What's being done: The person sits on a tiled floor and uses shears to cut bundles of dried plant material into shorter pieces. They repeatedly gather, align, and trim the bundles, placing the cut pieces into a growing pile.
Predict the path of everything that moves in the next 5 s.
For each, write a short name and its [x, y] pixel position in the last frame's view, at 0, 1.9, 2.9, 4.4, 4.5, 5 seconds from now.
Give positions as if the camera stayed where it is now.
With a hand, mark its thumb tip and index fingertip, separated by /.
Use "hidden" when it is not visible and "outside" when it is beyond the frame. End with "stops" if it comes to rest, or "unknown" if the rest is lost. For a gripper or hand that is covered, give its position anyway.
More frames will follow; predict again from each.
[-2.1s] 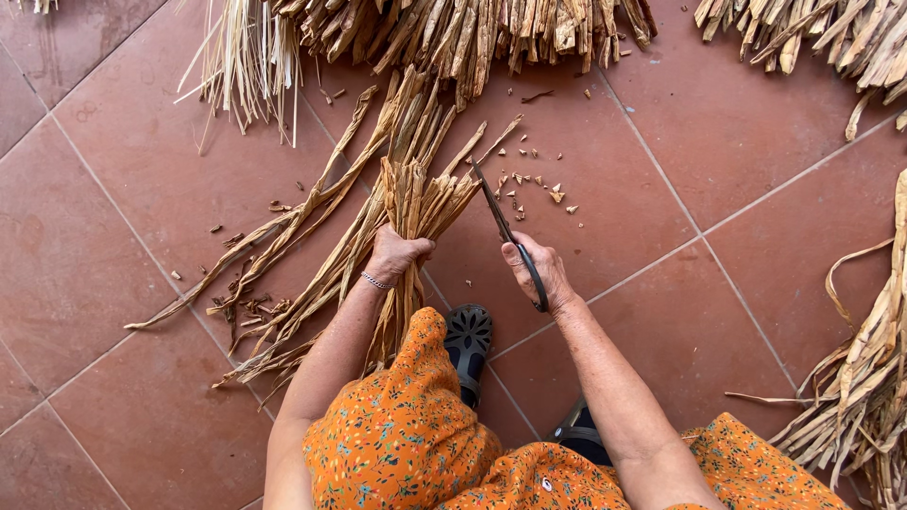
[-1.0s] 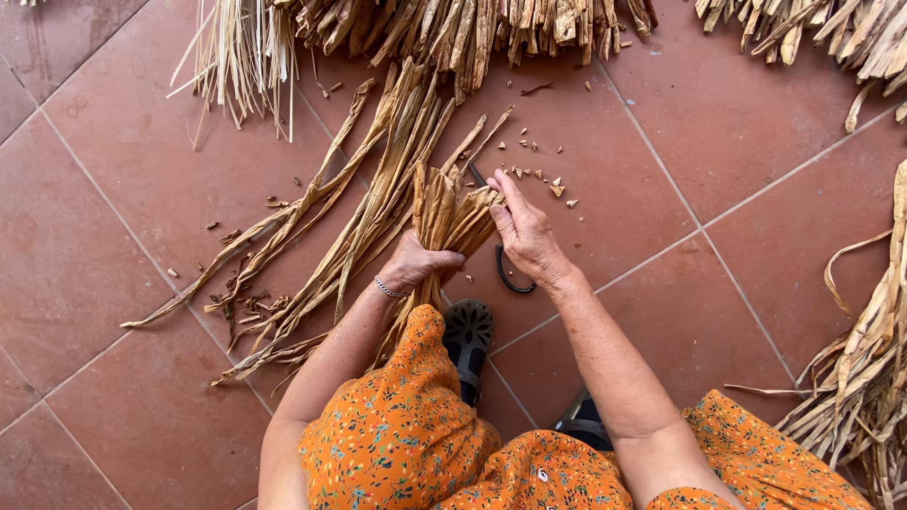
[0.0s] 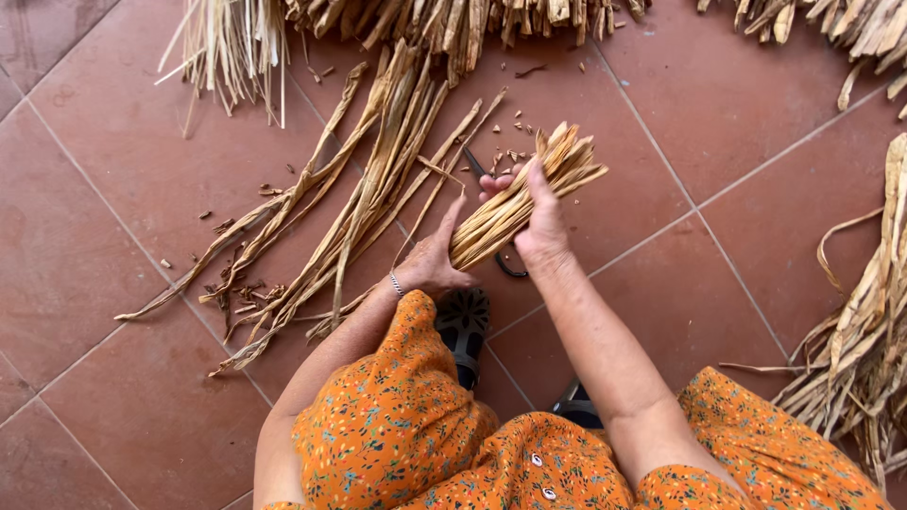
black-handled metal shears: [496, 215] [496, 215] [494, 168] [576, 97] [575, 97] [570, 105]
thick bundle of dried stalks: [507, 213] outside outside outside outside outside
left hand: [475, 283]/[461, 197] outside outside outside outside outside
right hand: [536, 165]/[517, 176] outside [491, 188]/[511, 160] [557, 106]/[564, 73] [560, 103]/[559, 77] [567, 100]/[537, 101]

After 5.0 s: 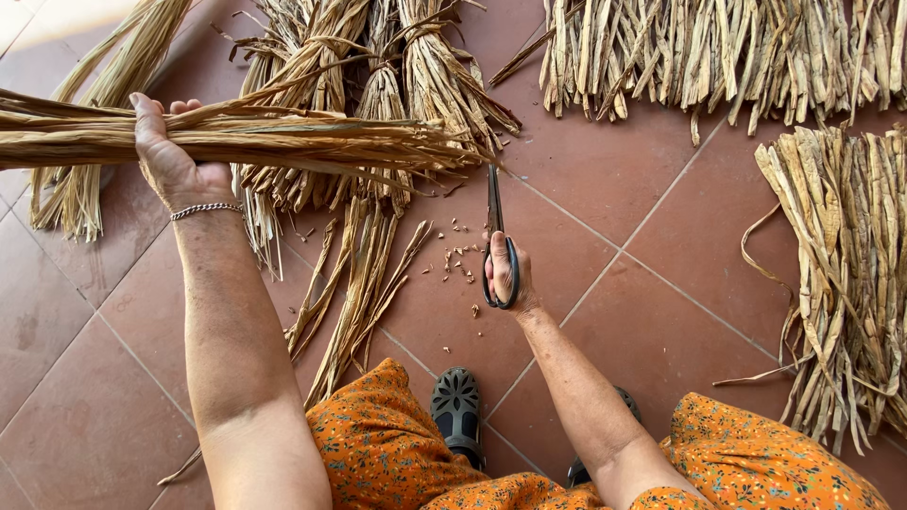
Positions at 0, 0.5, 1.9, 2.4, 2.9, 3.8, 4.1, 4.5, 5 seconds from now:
black-handled metal shears: [497, 238] [462, 258] [465, 260] [461, 264] [464, 249] [488, 245] [462, 245] [473, 236] [448, 261]
thick bundle of dried stalks: [213, 136] [210, 133] [215, 140] [210, 134] [208, 131] [222, 123] [236, 117] [250, 104] [223, 106]
left hand: [131, 95]/[152, 104] [130, 98]/[153, 106] [158, 100]/[181, 106] [139, 103]/[161, 108] [138, 96]/[161, 102] [207, 78]/[214, 88] [247, 75]/[253, 82] [279, 80]/[285, 86] [219, 81]/[218, 55]
right hand: [498, 236]/[483, 241] [473, 263]/[446, 259] [478, 247]/[444, 266] [456, 278]/[445, 269] [468, 264]/[450, 240] [486, 252]/[469, 239] [465, 264]/[452, 235] [474, 249]/[456, 239] [437, 278]/[444, 245]

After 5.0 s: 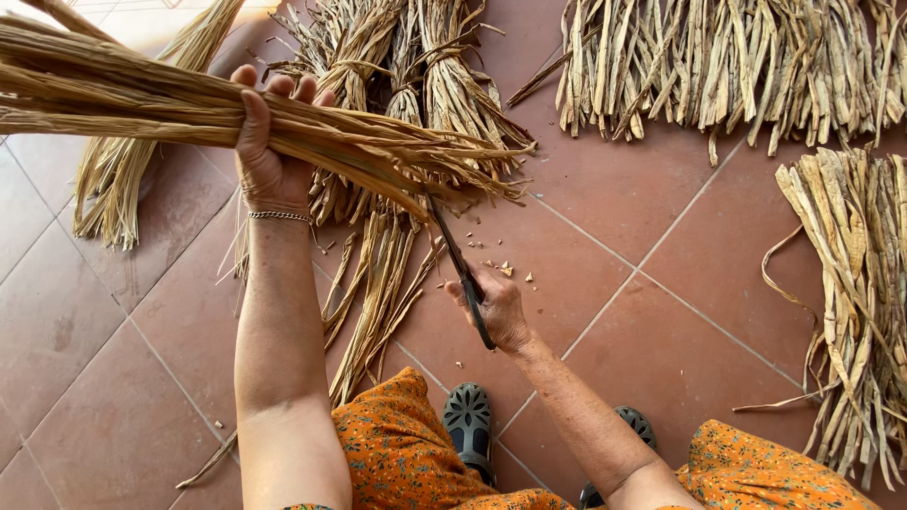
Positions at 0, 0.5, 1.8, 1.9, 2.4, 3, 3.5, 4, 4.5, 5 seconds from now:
black-handled metal shears: [462, 272] [489, 280] [519, 254] [526, 253] [489, 273] [502, 262] [515, 253] [509, 256] [505, 258] [500, 263]
thick bundle of dried stalks: [255, 120] [231, 148] [200, 173] [198, 175] [197, 173] [213, 169] [206, 164] [198, 169] [199, 170] [200, 161]
left hand: [253, 97]/[252, 73] [152, 121]/[159, 96] [95, 145]/[125, 139] [93, 148]/[122, 142] [95, 149]/[116, 136] [120, 136]/[145, 124] [106, 136]/[126, 121] [95, 143]/[116, 130] [95, 144]/[116, 132] [110, 133]/[132, 124]
right hand: [451, 288]/[458, 256] [477, 304]/[482, 260] [527, 259]/[500, 253] [536, 260]/[506, 248] [511, 285]/[470, 270] [515, 265]/[480, 258] [528, 260]/[492, 256] [514, 272]/[495, 252] [511, 274]/[495, 247] [505, 274]/[482, 271]

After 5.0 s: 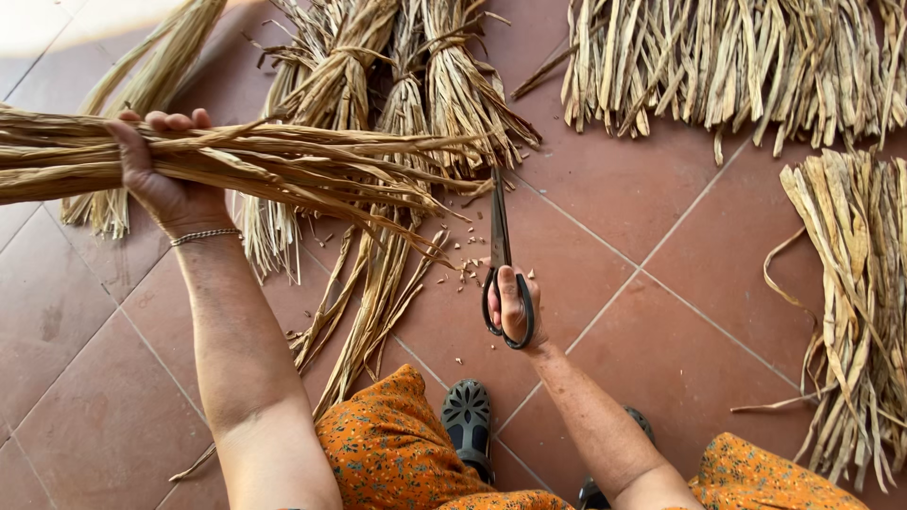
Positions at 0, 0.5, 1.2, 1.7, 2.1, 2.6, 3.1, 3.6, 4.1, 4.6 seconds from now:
black-handled metal shears: [502, 259] [499, 255] [455, 313] [445, 342] [436, 370] stops
thick bundle of dried stalks: [198, 156] [189, 152] [225, 137] [421, 161] [469, 279] [646, 336] [727, 312] [742, 342] [752, 347] [750, 345]
left hand: [107, 127]/[129, 117] [116, 122]/[135, 124] [240, 97]/[241, 103] [432, 163]/[425, 148] [516, 285]/[514, 280] [582, 341]/[598, 316] [700, 295]/[696, 282] [664, 314]/[641, 291] [661, 325]/[673, 294] [652, 328]/[656, 300]
right hand: [507, 270]/[484, 267] [487, 274]/[491, 257] [458, 339]/[460, 312] [435, 315]/[413, 274] [570, 324]/[547, 275] [684, 285]/[675, 259] [662, 385]/[723, 335] [714, 420]/[752, 380] [696, 356]/[715, 327] [714, 343]/[745, 323]

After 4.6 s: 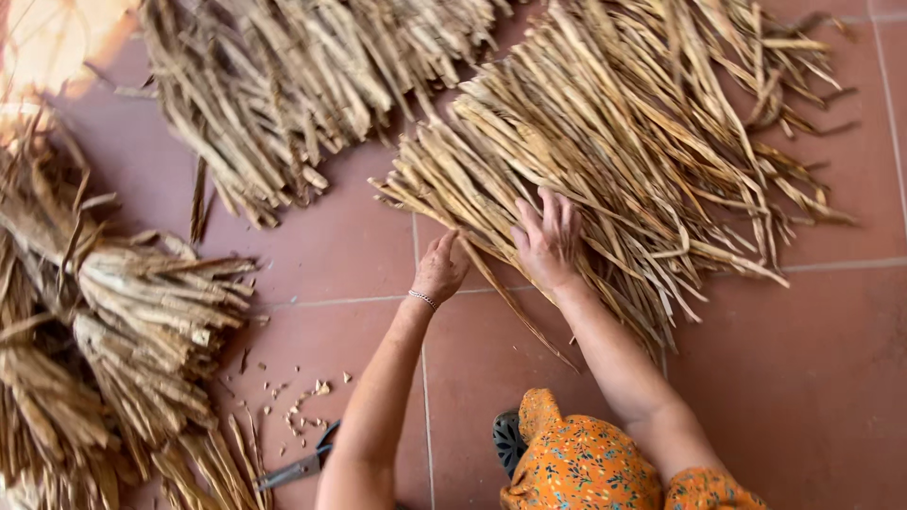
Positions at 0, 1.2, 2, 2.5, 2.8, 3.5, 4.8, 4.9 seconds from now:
black-handled metal shears: [309, 463] [309, 463] [338, 414] [342, 415] [352, 413] [305, 423] [309, 394] [309, 388]
thick bundle of dried stalks: [510, 234] [472, 229] stops
small bunch of dried stalks: hidden [245, 450] [247, 433] [233, 450] [241, 464] [269, 457] [281, 441] [298, 431]
left hand: [466, 259]/[455, 231] [251, 459]/[249, 459] [238, 419]/[227, 416] [231, 425]/[233, 424] [238, 435]/[244, 430] [271, 428]/[277, 429] [287, 416]/[285, 418] [311, 411]/[304, 413]
right hand: [514, 233]/[518, 202] [382, 389]/[363, 373] [390, 402]/[366, 393] [388, 410]/[366, 387] [366, 432]/[377, 394] [309, 438]/[324, 405] [321, 400]/[329, 367] [326, 395]/[330, 359]

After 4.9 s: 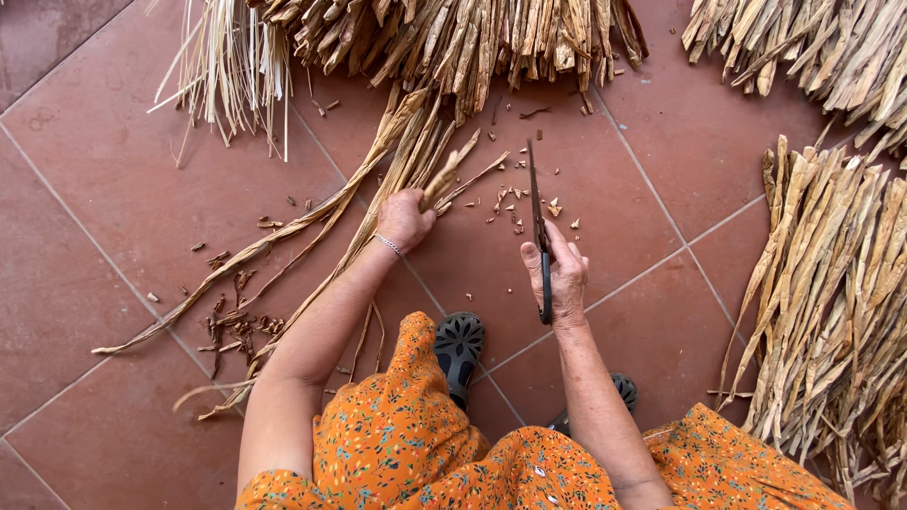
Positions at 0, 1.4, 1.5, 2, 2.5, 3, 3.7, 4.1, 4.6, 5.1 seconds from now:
black-handled metal shears: [540, 234] [506, 237] [497, 238] [512, 230] [512, 227] [551, 210] [550, 211] [543, 226] [529, 235] [522, 232]
small bunch of dried stalks: [408, 215] [445, 234] [448, 231] [451, 233] [454, 233] [417, 223] [446, 258] [419, 198] [426, 214] [430, 229]
left hand: [432, 213]/[423, 207] [473, 216]/[478, 207] [476, 211]/[483, 206] [467, 207]/[473, 206] [469, 213]/[475, 212] [444, 213]/[450, 212] [474, 265]/[473, 253] [446, 176]/[438, 177] [458, 202]/[454, 199] [470, 216]/[469, 216]
right hand: [522, 245]/[545, 220] [483, 262]/[487, 226] [477, 268]/[480, 232] [479, 251]/[497, 217] [476, 244]/[494, 218] [516, 232]/[536, 198] [514, 233]/[536, 202] [527, 232]/[528, 223] [536, 235]/[511, 230] [527, 236]/[505, 229]

